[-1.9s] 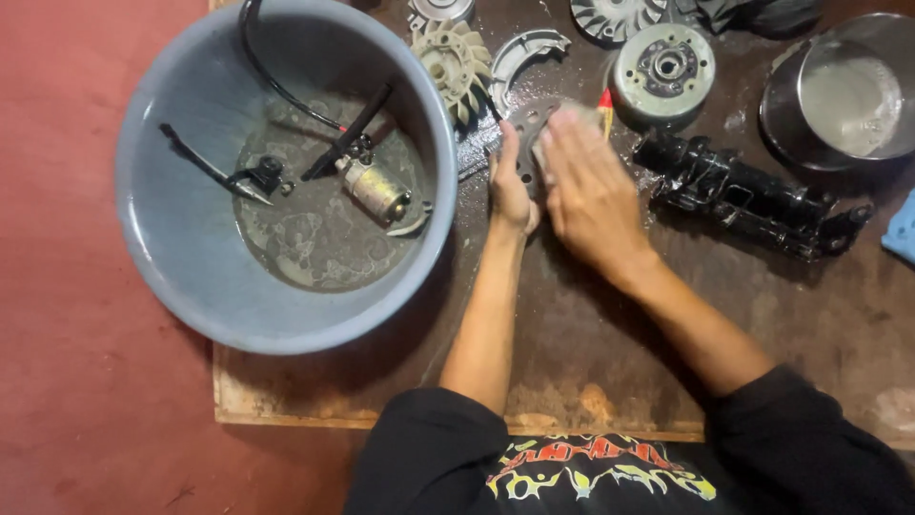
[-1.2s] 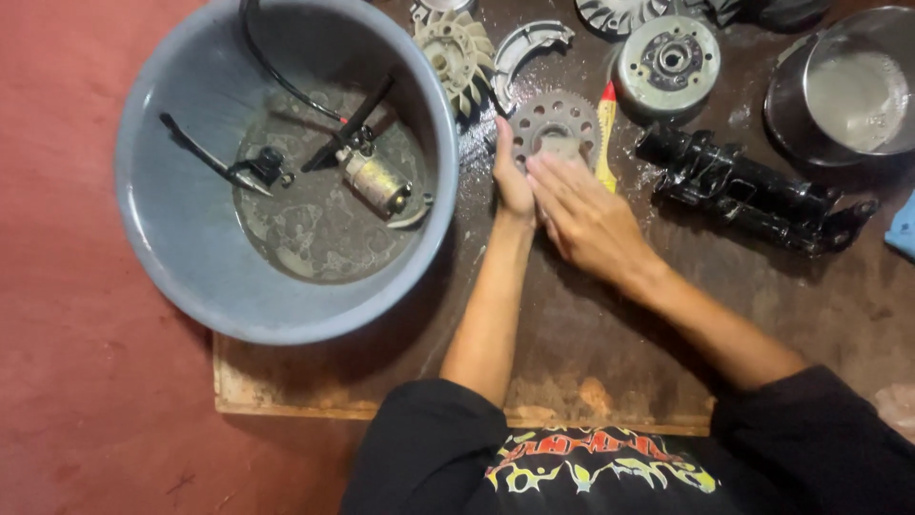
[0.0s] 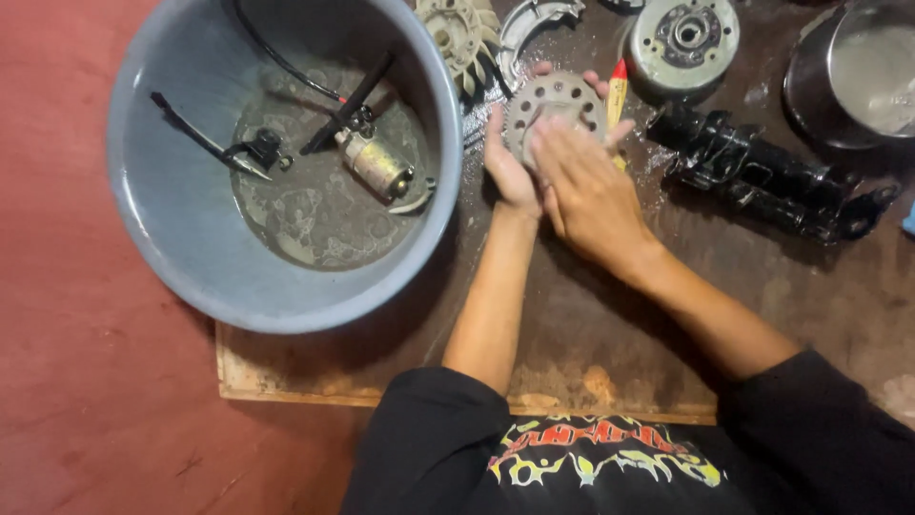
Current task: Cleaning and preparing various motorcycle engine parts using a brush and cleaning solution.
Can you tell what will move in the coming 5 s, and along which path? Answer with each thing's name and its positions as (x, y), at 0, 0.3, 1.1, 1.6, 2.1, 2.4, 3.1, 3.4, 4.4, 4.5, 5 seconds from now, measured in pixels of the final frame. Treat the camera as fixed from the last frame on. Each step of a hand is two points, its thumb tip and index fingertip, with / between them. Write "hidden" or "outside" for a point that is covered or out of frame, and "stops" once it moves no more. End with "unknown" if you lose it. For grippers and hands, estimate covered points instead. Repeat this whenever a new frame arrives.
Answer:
perforated steel gear: (555, 122) (555, 132) (545, 135) (545, 137) (561, 123) (551, 120) (571, 146) (569, 154) (579, 125) (565, 136) (553, 120)
piece of sandpaper: (550, 137) (558, 152) (552, 101) (499, 148) (577, 77) (584, 127) (600, 108) hidden hidden hidden (540, 116)
left hand: (495, 100)/(548, 71) (503, 108)/(548, 77) (518, 104)/(576, 73) (483, 107)/(554, 75) (519, 103)/(559, 65) (552, 117)/(558, 87) (555, 118)/(571, 108) (531, 137)/(576, 106) (543, 111)/(569, 85) (519, 113)/(578, 97) (482, 103)/(548, 63)
right hand: (548, 192)/(531, 143) (563, 211)/(541, 164) (554, 158)/(542, 107) (522, 204)/(486, 167) (586, 131)/(584, 78) (592, 122)/(602, 105) (614, 104)/(644, 100) (558, 179)/(596, 103) (582, 134)/(611, 67) (572, 142)/(598, 74) (550, 167)/(544, 121)

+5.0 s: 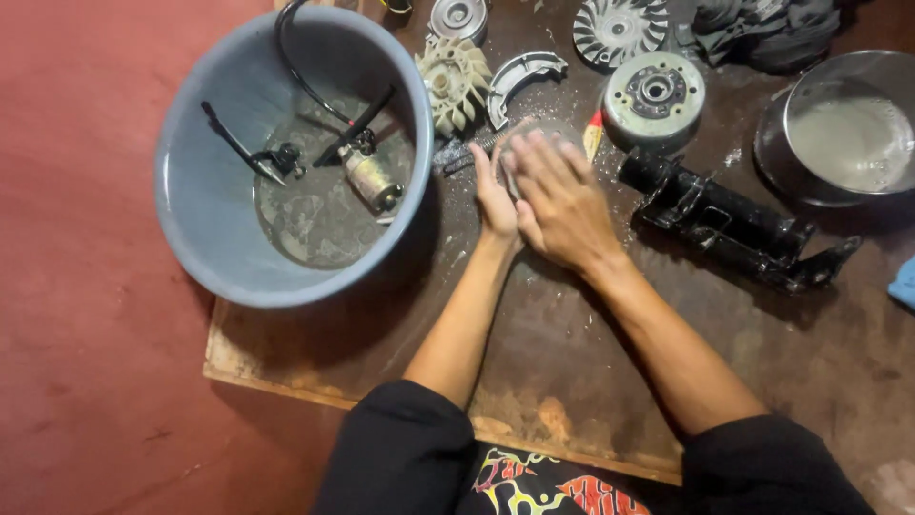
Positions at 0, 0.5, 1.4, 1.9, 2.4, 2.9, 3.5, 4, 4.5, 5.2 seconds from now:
perforated steel gear: (526, 166) (540, 168) (514, 145) (531, 143) (541, 151) (550, 146) (551, 149) (554, 132) (558, 149) (549, 138)
piece of sandpaper: (515, 160) (552, 136) hidden hidden hidden (529, 166) (562, 132) hidden hidden (520, 162)
paintbrush with yellow band and red tip: (592, 140) (592, 140) (578, 184) (725, 159) outside stops
left hand: (466, 145)/(525, 122) (473, 146)/(533, 133) (504, 143)/(499, 125) (525, 147)/(515, 132) (535, 151)/(531, 132) (494, 146)/(517, 133) (478, 148)/(503, 133) (477, 140)/(518, 118) (466, 148)/(531, 124) (459, 146)/(509, 117)
right hand: (521, 204)/(518, 165) (544, 154)/(556, 109) (572, 177)/(597, 152) unknown

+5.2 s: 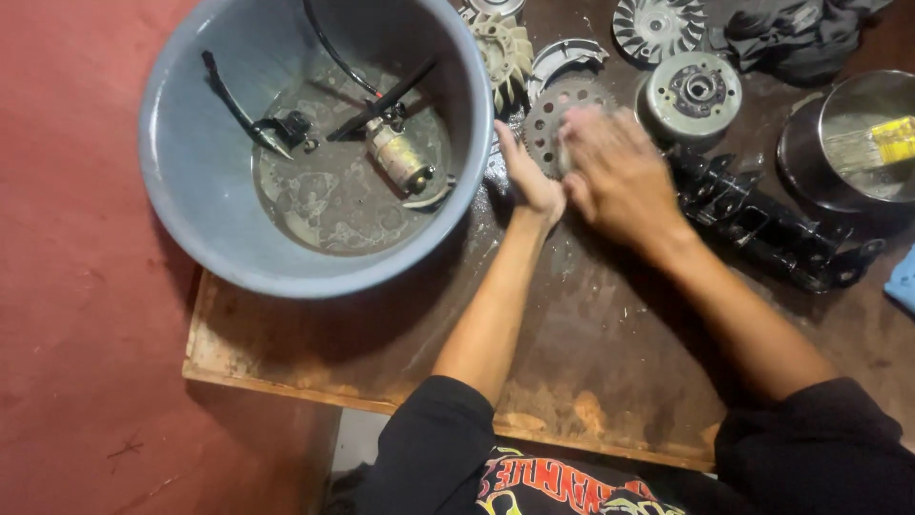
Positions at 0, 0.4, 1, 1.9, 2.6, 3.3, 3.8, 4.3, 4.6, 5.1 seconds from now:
perforated steel gear: (568, 126) (575, 126) (583, 120) (555, 158) (587, 166) (594, 170) stops
piece of sandpaper: (569, 146) (587, 139) (582, 132) (621, 161) outside hidden hidden hidden hidden hidden
finned aluminium pulley disc: (658, 26) (658, 26) (658, 26) (658, 26) (658, 26) (696, 22) (711, 26) outside (620, 42) (626, 61)
left hand: (496, 124)/(549, 98) (516, 114)/(566, 95) (532, 115)/(563, 98) (547, 121)/(547, 124) (618, 139)/(601, 121) (673, 50)/(728, 25) (686, 64)/(706, 25) outside (582, 12)/outside (572, 22)/outside
right hand: (566, 176)/(557, 130) (590, 180)/(582, 141) (587, 158)/(583, 127) (611, 164)/(618, 164) outside unknown

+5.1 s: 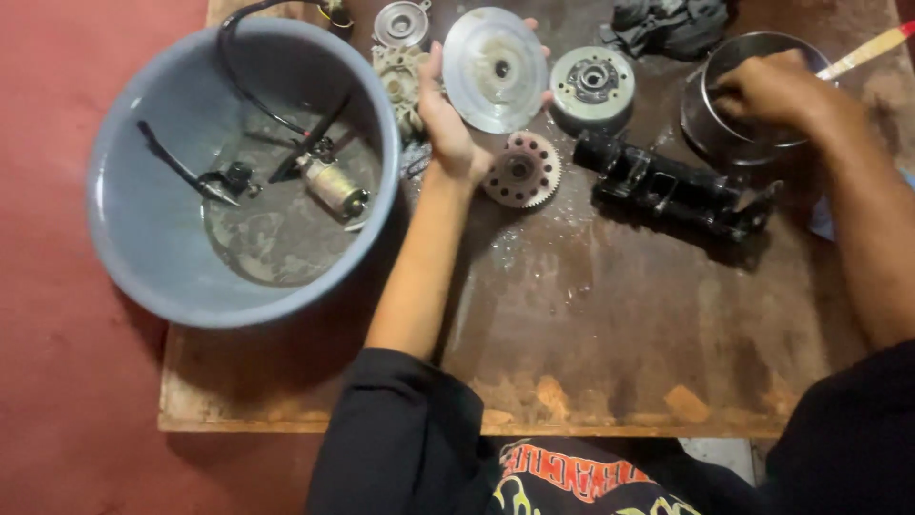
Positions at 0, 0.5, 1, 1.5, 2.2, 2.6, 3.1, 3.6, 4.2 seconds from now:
piece of sandpaper: hidden hidden hidden hidden hidden (608, 49) (589, 26) (600, 57) (526, 131)
finned aluminium pulley disc: (496, 69) (526, 77) (532, 71) (522, 56) (531, 64) (525, 29) (553, 42) (554, 73) (500, 137)
left hand: (429, 46)/(498, 12) (468, 51)/(516, 15) (460, 36)/outside (457, 34)/outside (461, 21)/outside (511, 23)/(522, 1) (520, 29)/(540, 32) (525, 46)/(541, 46) (492, 125)/(466, 114)
right hand: (722, 98)/(712, 83) (506, 108)/(487, 65) (519, 76)/(516, 20) (511, 102)/(493, 62) (543, 54)/(532, 7) outside (578, 22)/outside (601, 4)/(598, 43) (526, 132)/(528, 112)

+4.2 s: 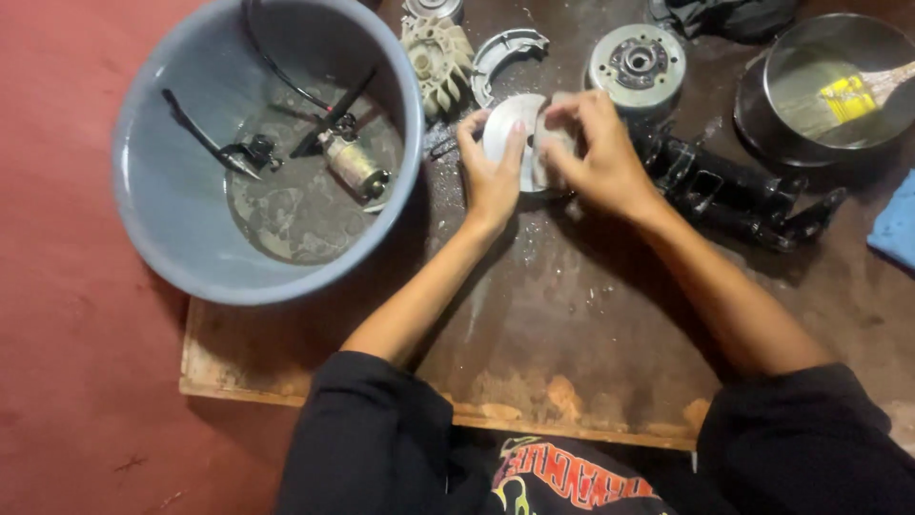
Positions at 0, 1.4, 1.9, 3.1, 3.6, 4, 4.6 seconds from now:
piece of sandpaper: (555, 140) (546, 130) (562, 123) (552, 150) (559, 141) (565, 133) (571, 138)
finned aluminium pulley disc: (528, 142) (526, 135) (533, 143) (560, 175) (565, 168) (548, 157) (549, 175)
left hand: (520, 129)/(494, 114) (520, 145)/(529, 130) (506, 144)/(531, 151) (522, 156)/(537, 191) (543, 171)/(555, 184) (534, 157)/(549, 151) (498, 160)/(544, 150)
right hand: (554, 141)/(558, 119) (552, 162)/(536, 138) (558, 156)/(545, 128) (559, 179)/(545, 156) (582, 150)/(575, 116) (559, 177)/(548, 145) (557, 188)/(543, 160)

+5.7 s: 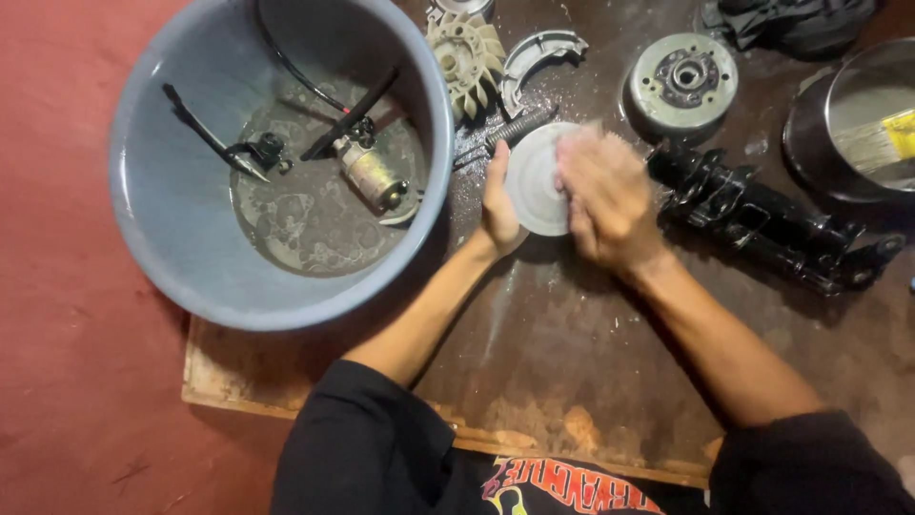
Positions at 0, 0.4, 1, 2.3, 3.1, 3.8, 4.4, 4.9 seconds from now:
piece of sandpaper: (583, 143) (572, 171) hidden (592, 111) (577, 116) (581, 112) (555, 146) (594, 102)
finned aluminium pulley disc: (556, 177) (564, 193) (594, 147) (554, 161) (554, 159) (546, 148) (540, 160) (565, 137)
left hand: (497, 144)/(562, 137) (490, 147)/(572, 147) (575, 196)/(590, 165) (494, 135)/(548, 130) (483, 137)/(553, 127) (511, 147)/(543, 126) (469, 137)/(548, 116) (567, 175)/(579, 143)
right hand: (581, 185)/(565, 153) (562, 227)/(542, 190) (630, 150)/(627, 113) (581, 165)/(568, 125) (569, 163)/(557, 120) (568, 161)/(559, 118) (545, 206)/(549, 143) (540, 180)/(571, 108)

